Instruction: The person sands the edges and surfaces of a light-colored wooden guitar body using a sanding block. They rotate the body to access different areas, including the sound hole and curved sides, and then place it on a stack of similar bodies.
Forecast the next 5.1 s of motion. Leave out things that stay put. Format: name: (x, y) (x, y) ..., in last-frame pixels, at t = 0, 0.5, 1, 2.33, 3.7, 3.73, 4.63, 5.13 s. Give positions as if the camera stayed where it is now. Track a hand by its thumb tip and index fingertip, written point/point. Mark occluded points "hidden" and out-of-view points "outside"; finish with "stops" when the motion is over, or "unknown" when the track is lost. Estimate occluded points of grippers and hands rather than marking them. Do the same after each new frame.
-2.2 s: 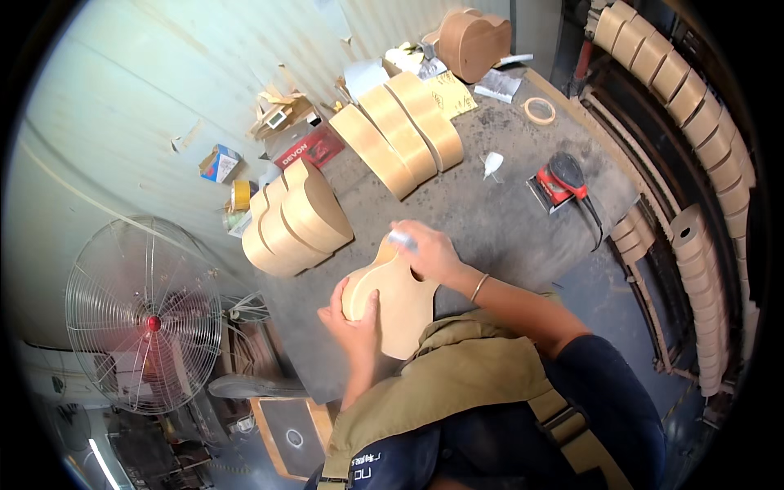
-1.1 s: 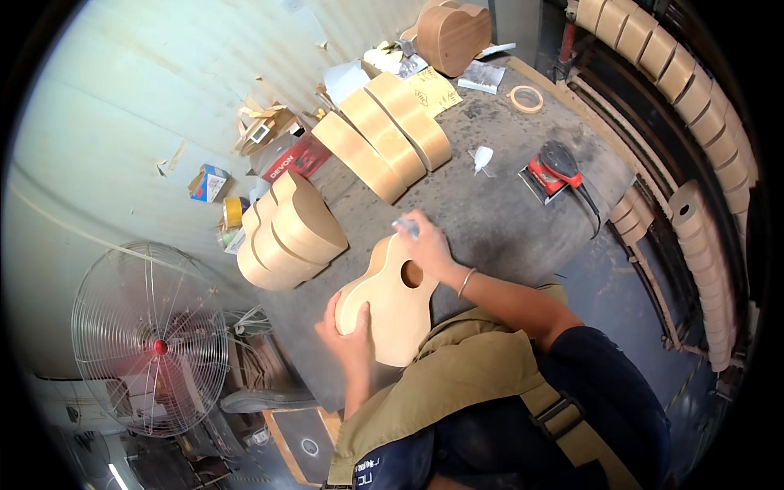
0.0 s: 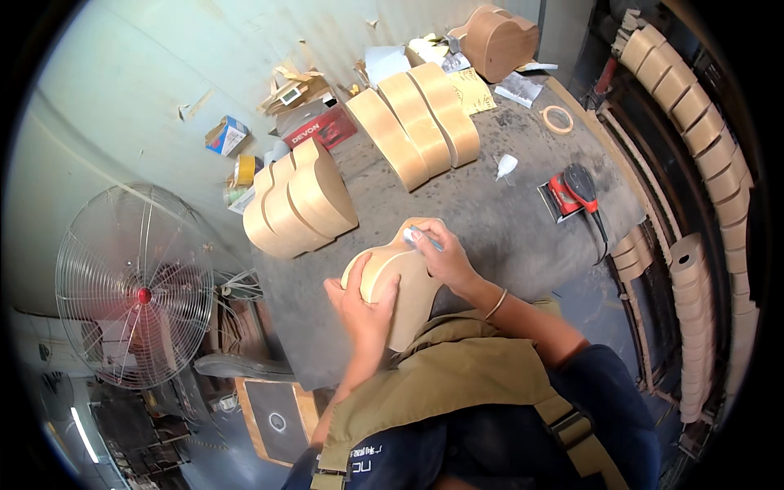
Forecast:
light wooden guitar body: (398, 282) (394, 285) (394, 282) (394, 288) (382, 290) (381, 291) (383, 298) (387, 296)
small gray sanding block: (420, 236) (404, 250) (415, 232) (414, 235) (412, 224) (420, 228) (460, 249) (458, 246)
left hand: (396, 282)/(367, 257) (390, 280)/(359, 257) (385, 275)/(354, 254) (381, 297)/(354, 274) (348, 298)/(330, 285) (348, 297)/(331, 285) (392, 267)/(395, 235) (390, 259)/(376, 241)
right hand: (412, 233)/(408, 235) (404, 242)/(397, 241) (405, 238)/(410, 220) (408, 238)/(413, 224) (405, 228)/(412, 220) (410, 227)/(418, 220) (455, 252)/(459, 233) (453, 251)/(458, 231)

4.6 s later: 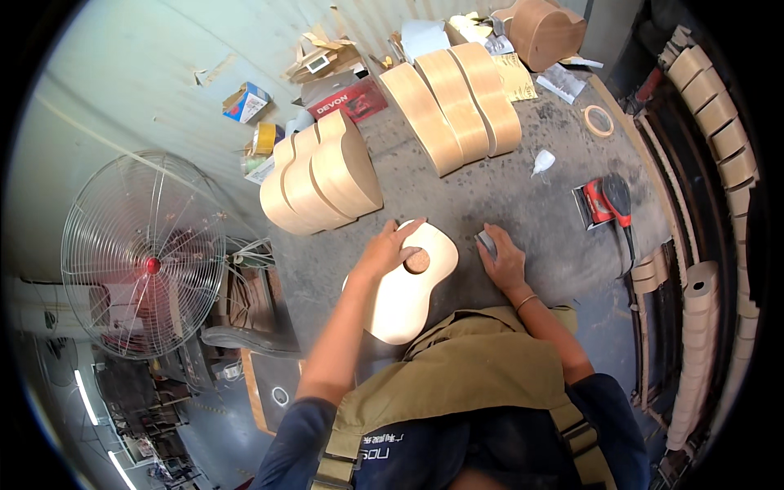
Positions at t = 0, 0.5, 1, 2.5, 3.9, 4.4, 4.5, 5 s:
light wooden guitar body: (402, 284) (406, 283) (406, 276) (425, 274) (440, 265) (402, 295) (408, 282) (417, 281)
small gray sanding block: (486, 243) (485, 240) (492, 233) (463, 204) (493, 196) (437, 248) (461, 233) (454, 228)
left hand: (414, 253)/(421, 220) (413, 244)/(400, 225) (455, 232)/(400, 223) (425, 293)/(388, 253) (434, 284)/(397, 241) (419, 275)/(385, 243) (419, 269)/(378, 238) (426, 284)/(375, 255)
right hand: (481, 245)/(487, 226) (479, 243)/(487, 224) (488, 233)/(495, 218) (453, 205)/(459, 194) (481, 192)/(486, 182) (425, 253)/(427, 228) (439, 242)/(443, 216) (438, 232)/(442, 213)

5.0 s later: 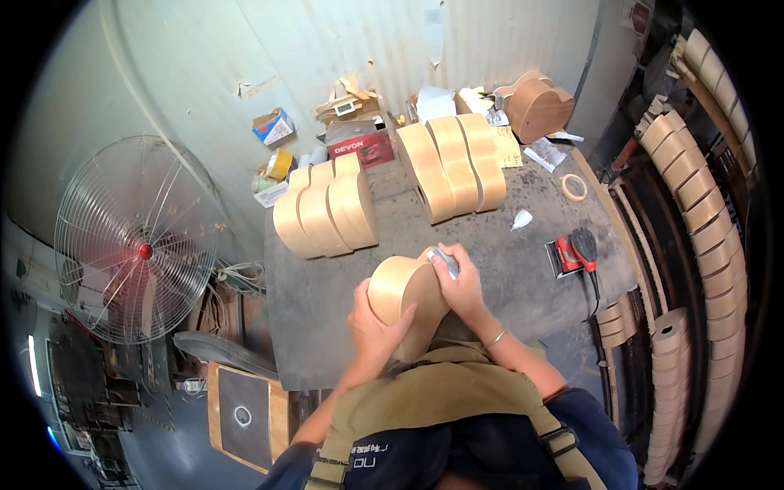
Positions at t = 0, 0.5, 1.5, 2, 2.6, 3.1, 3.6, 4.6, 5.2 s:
light wooden guitar body: (409, 300) (408, 300) (417, 310) (402, 272) (376, 190) stops
light wooden guitar body: (425, 173) (425, 173) (425, 173) (425, 173) (425, 173) (423, 169) (437, 235) (423, 294) (446, 288)
small gray sanding block: (443, 261) (450, 249) (490, 278) (489, 284) (488, 286) (491, 287) (496, 284) (509, 282) (463, 281)
left hand: (414, 306)/(373, 276) (400, 311)/(363, 284) (404, 346)/(394, 300) (407, 278)/(391, 261) (383, 168)/(371, 170) (440, 190)/(413, 180) (456, 265)/(426, 259) (400, 299)/(370, 270) (451, 286)/(424, 240)
right hand: (430, 262)/(434, 248) (443, 249)/(448, 239) (484, 278)/(493, 267) (485, 286)/(493, 271) (484, 287)/(493, 272) (486, 288)/(495, 273) (492, 285)/(501, 271) (520, 270)/(505, 260) (459, 279)/(463, 254)

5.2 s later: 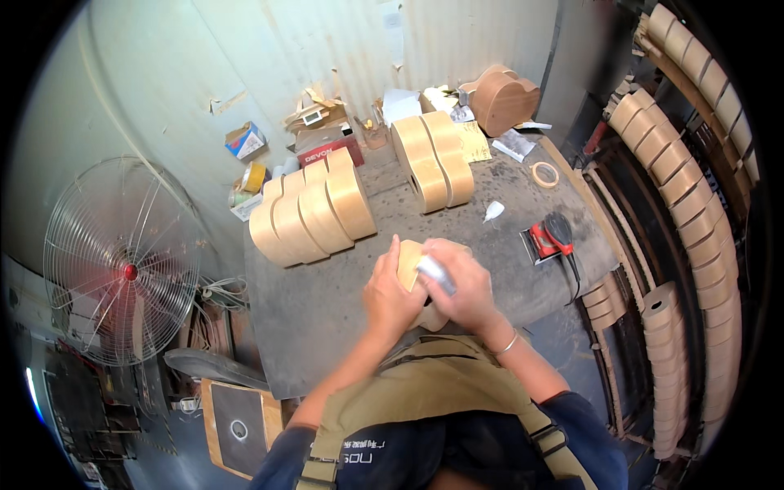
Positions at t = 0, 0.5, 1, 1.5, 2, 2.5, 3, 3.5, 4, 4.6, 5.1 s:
small gray sanding block: (435, 273) (439, 269) (451, 259) (424, 270) (429, 246) (409, 273) (417, 249) (426, 262) (435, 268) (421, 273) (424, 270)
left hand: (425, 280)/(395, 237) (430, 278)/(401, 238) (429, 288)/(394, 247) (418, 284)/(385, 243) (411, 270)/(381, 237) (411, 280)/(377, 241) (402, 282)/(368, 242) (396, 302)/(373, 256) (413, 302)/(398, 273) (412, 305)/(394, 276) (415, 307)/(375, 267)
right hand: (431, 272)/(432, 247) (431, 274)/(431, 249) (436, 258)/(441, 245) (415, 269)/(419, 247) (413, 251)/(422, 227) (406, 269)/(409, 243) (402, 258)/(410, 232) (419, 263)/(427, 243) (426, 264)/(422, 262) (417, 268)/(411, 265) (424, 265)/(417, 267)

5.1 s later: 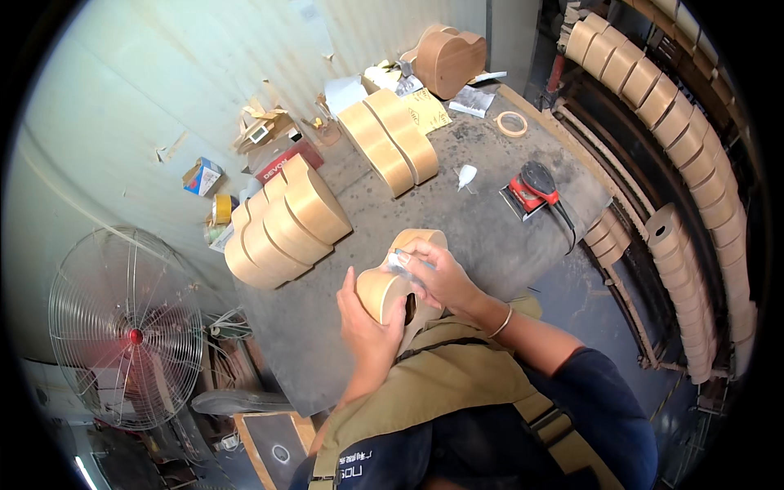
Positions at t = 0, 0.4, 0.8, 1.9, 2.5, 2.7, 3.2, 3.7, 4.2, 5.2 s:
light wooden guitar body: (404, 284) (403, 283) (402, 285) (399, 286) (399, 279) (398, 282) (403, 285) (399, 287) (390, 293) (395, 273)
small gray sanding block: (403, 261) (410, 260) (410, 253) (413, 253) (386, 268) (403, 257) (428, 219) (409, 261) (410, 237) (399, 246)
left hand: (404, 301)/(352, 271) (402, 298)/(350, 266) (390, 291)/(359, 261) (386, 297)/(361, 271) (387, 287)/(364, 262) (387, 288)/(364, 262) (385, 294)/(360, 268) (390, 298)/(364, 271) (371, 311)/(344, 287) (394, 277)/(353, 256)
right hand: (402, 256)/(396, 259) (403, 258)/(398, 257) (407, 250)/(406, 228) (407, 253)/(404, 235) (380, 268)/(380, 244) (391, 259)/(392, 237) (416, 229)/(418, 209) (406, 262)/(403, 242) (401, 242)/(405, 226) (394, 247)/(395, 226)

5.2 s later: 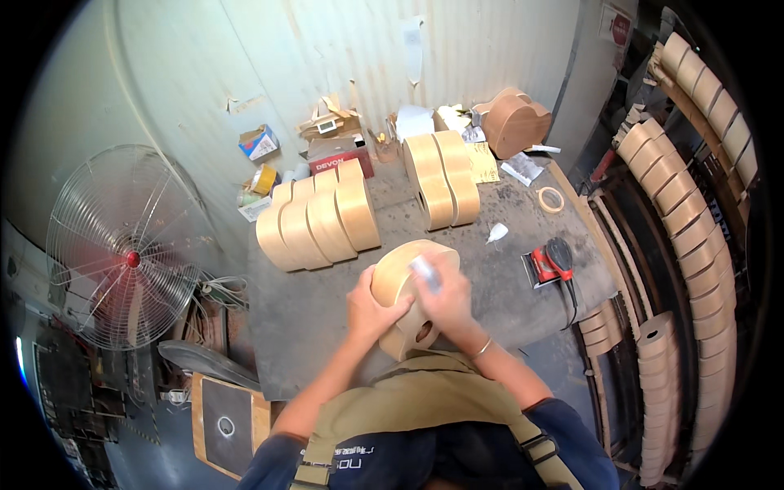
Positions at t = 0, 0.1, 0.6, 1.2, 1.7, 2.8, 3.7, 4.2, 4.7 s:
light wooden guitar body: (412, 295) (408, 298) (416, 299) (405, 294) (405, 290) (405, 294) (392, 302) (405, 304) (396, 304)
small gray sanding block: (425, 272) (435, 260) (453, 251) (378, 303) (384, 297) (407, 274) (455, 255) (439, 272) (415, 292)
left hand: (411, 298)/(379, 267) (408, 304)/(376, 274) (412, 314)/(380, 281) (393, 310)/(365, 281) (400, 295)/(368, 267) (397, 303)/(370, 270) (396, 307)/(360, 274) (408, 313)/(372, 284) (406, 316)/(367, 284)
right hand: (421, 271)/(428, 254) (424, 267)/(429, 248) (440, 255)/(446, 243) (377, 317)/(374, 292) (388, 309)/(376, 290) (397, 276)/(403, 253) (438, 257)/(445, 236) (423, 275)/(429, 260) (408, 294)/(411, 273)

